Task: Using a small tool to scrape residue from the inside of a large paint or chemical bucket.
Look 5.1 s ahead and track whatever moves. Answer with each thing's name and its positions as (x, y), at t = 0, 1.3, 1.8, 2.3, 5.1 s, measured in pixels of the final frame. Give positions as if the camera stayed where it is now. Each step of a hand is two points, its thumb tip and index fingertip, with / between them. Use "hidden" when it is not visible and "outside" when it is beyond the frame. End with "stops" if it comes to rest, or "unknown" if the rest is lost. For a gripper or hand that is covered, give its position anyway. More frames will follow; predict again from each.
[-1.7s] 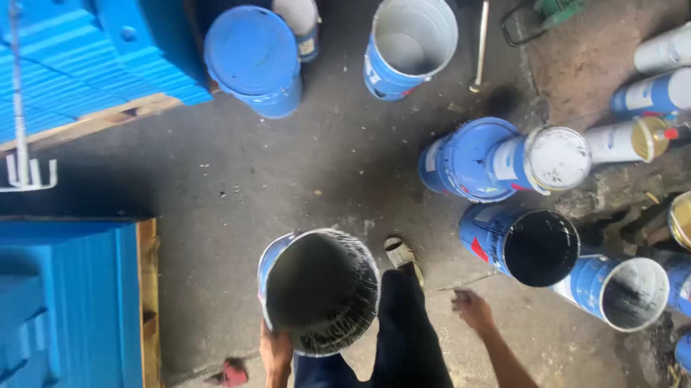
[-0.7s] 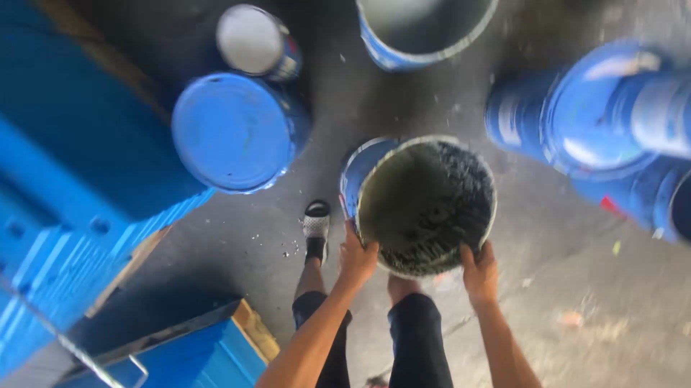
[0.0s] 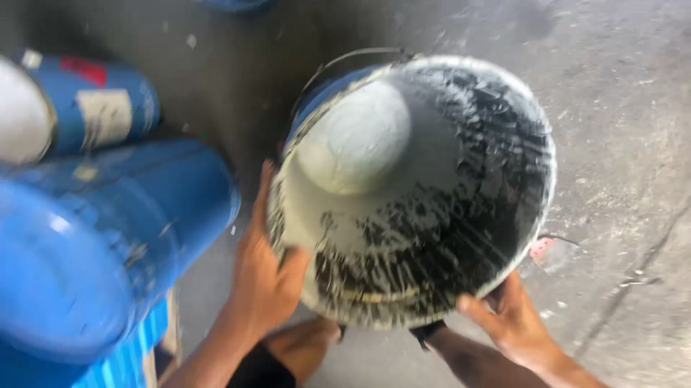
blue bucket with black and gray paint-streaked interior: (410, 192) (436, 225) (431, 242) (437, 244) (522, 220)
left hand: (298, 244)/(265, 172) (347, 293)/(367, 229) (351, 305)/(381, 246) (351, 307)/(379, 244) (222, 196)/(204, 184)
right hand: (465, 299)/(481, 253) (343, 186)/(326, 157) (332, 180)/(336, 177) (340, 183)/(342, 163) (605, 291)/(577, 281)

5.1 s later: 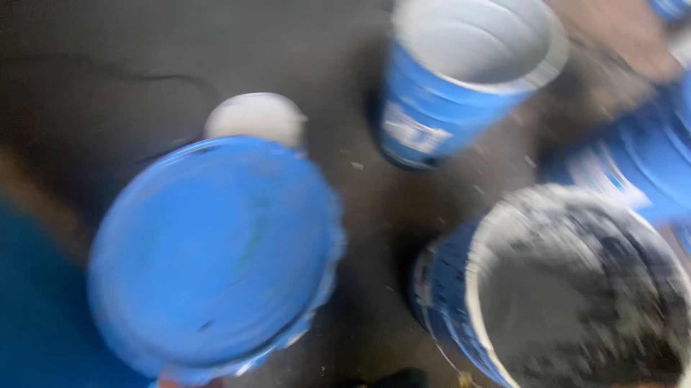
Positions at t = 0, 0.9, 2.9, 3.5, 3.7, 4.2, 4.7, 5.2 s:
blue bucket with black and gray paint-streaked interior: (561, 296) (588, 334) (571, 338) outside outside (585, 381) (579, 383) (584, 386)
black-handled screwdriver: hidden hidden outside outside outside (602, 329) (591, 321) (581, 309)
left hand: (306, 188)/(296, 174) (312, 191)/(309, 173) outside outside (621, 368)/(616, 346) (546, 278)/(537, 267) (540, 278)/(529, 268) (543, 279)/(537, 271)
right hand: (639, 387)/(614, 367) outside outside outside outside (621, 354)/(610, 313) (640, 349)/(601, 313) (625, 321)/(582, 297)

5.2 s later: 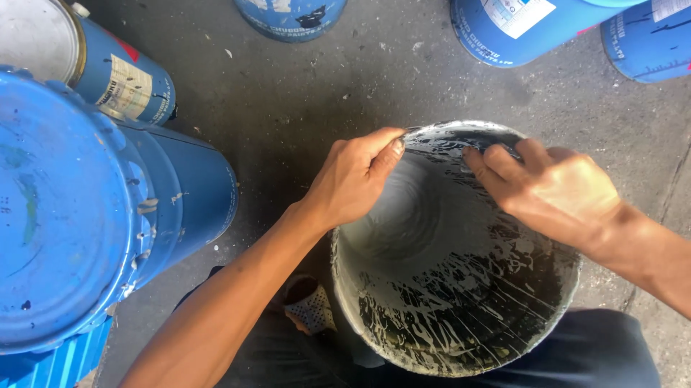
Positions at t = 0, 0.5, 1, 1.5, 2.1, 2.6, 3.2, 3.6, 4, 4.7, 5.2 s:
blue bucket with black and gray paint-streaked interior: (453, 248) (455, 246) (452, 259) (447, 261) (452, 234) (452, 234) (452, 234) (452, 234) (462, 220) stops
black-handled screwdriver: (466, 165) (438, 153) (424, 180) (418, 186) (531, 282) (527, 285) (531, 276) (536, 213) (489, 148) (447, 133) (444, 138)
left hand: (400, 143)/(406, 133) (397, 144)/(402, 136) (388, 151)/(385, 152) (395, 151)/(394, 151) (471, 190)/(454, 187) (439, 154)/(419, 159) (408, 196)/(408, 181) (432, 175)/(447, 170) (432, 118)/(424, 113) (430, 114)/(422, 111) (435, 110)/(431, 100)
right hand: (512, 168)/(467, 151) (477, 153)/(485, 147) (446, 186)/(439, 173) (458, 215)/(447, 201) (541, 316)/(539, 272) (542, 321)/(536, 276) (545, 305)/(541, 267) (552, 239)/(554, 201) (533, 161)/(533, 149) (480, 152)/(484, 144) (486, 148)/(501, 149)

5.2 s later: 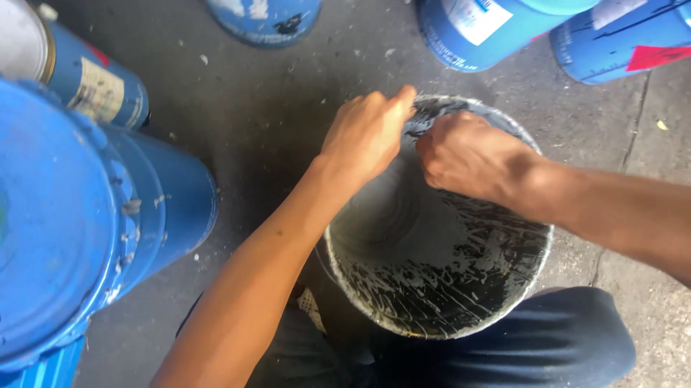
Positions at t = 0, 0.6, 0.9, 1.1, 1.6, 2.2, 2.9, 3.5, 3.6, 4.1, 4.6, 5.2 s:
blue bucket with black and gray paint-streaked interior: (437, 218) (430, 218) (435, 222) (448, 224) (467, 228) (442, 231) (432, 235) (451, 267) (453, 289) (439, 247) (443, 233) (447, 230)
black-handled screwdriver: (417, 137) (467, 143) (532, 210) (548, 217) (552, 227) (549, 234) (553, 227) (488, 200) (498, 208) (564, 264) (548, 215) (546, 233)
left hand: (407, 109)/(404, 100) (405, 115)/(411, 102) (495, 119)/(493, 116) (435, 124)/(417, 77) (379, 189)/(354, 134) (481, 119)/(480, 108) (453, 110)/(461, 104) (491, 149)/(491, 147) (512, 181)/(513, 177) (488, 139)/(492, 116) (486, 127)/(466, 127) (486, 128)/(471, 121)
right hand: (456, 145)/(470, 145) (538, 152)/(511, 132) (552, 241)/(543, 216) (560, 248)/(559, 215) (568, 259)/(565, 226) (556, 269)/(545, 236) (584, 263)/(554, 223) (501, 250)/(490, 235) (488, 270)/(476, 252) (581, 302)/(575, 268) (582, 242)/(570, 220) (535, 188)/(540, 182)

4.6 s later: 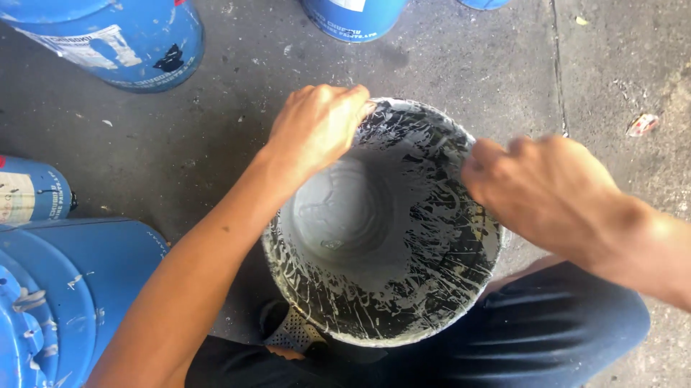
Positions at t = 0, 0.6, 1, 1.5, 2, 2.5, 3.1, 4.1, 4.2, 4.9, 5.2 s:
blue bucket with black and gray paint-streaked interior: (382, 222) (385, 218) (381, 227) (373, 226) (371, 231) (376, 234) (376, 233) (380, 236) (381, 237) (382, 235) (398, 235)
black-handled screwdriver: (466, 162) (471, 179) (474, 190) (478, 205) (459, 190) (458, 185) (439, 180) (417, 171) (416, 173) (410, 171) (422, 199)
left hand: (370, 106)/(355, 113) (370, 106)/(355, 106) (357, 109)/(351, 108) (354, 114)/(348, 103) (361, 119)/(353, 108) (362, 116)/(354, 109) (357, 113)/(355, 103) (362, 121)/(358, 116) (360, 122)/(359, 115) (357, 125)/(355, 121) (369, 120)/(363, 103)
right hand: (506, 173)/(489, 156) (442, 141)/(445, 134) (440, 201)/(440, 199) (497, 237)/(490, 207) (478, 223)/(460, 187) (476, 222)/(454, 191) (448, 203)/(443, 187) (432, 187)/(423, 174) (432, 189)/(423, 175) (426, 193)/(415, 176) (414, 215)/(410, 206)

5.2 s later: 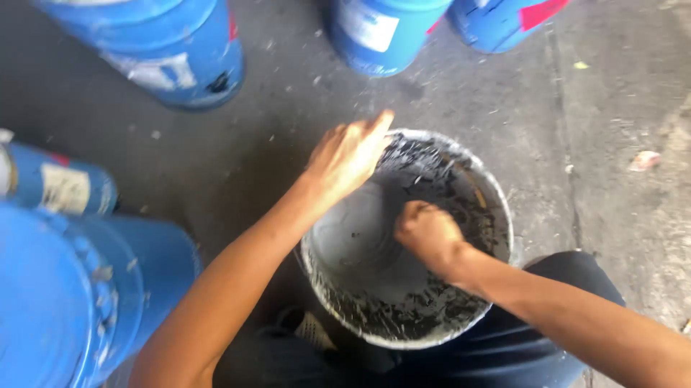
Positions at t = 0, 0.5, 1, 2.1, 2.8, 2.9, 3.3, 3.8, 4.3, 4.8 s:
blue bucket with black and gray paint-streaked interior: (406, 238) (418, 244) (418, 244) (405, 242) (394, 248) (394, 248) (401, 249) (393, 249) stops
black-handled screwdriver: (429, 211) (447, 264) (438, 260) (428, 267) (428, 264) (427, 263) (430, 268) (426, 265) (429, 258) (467, 232)
left hand: (385, 136)/(380, 121) (414, 203)/(390, 198) (371, 208)/(368, 207) (400, 184)/(384, 188) (403, 191)/(389, 194) (401, 194)/(388, 190) (401, 187)/(379, 188) (401, 190)/(383, 190) (381, 199)/(376, 201) (412, 123)/(416, 103)
right hand: (420, 225)/(418, 217) (465, 281)/(454, 269) (463, 276)/(444, 266) (451, 281)/(435, 273) (450, 279)/(438, 273) (449, 279)/(437, 272) (450, 284)/(438, 276) (446, 281)/(435, 274) (442, 277)/(433, 265) (465, 254)/(465, 223)

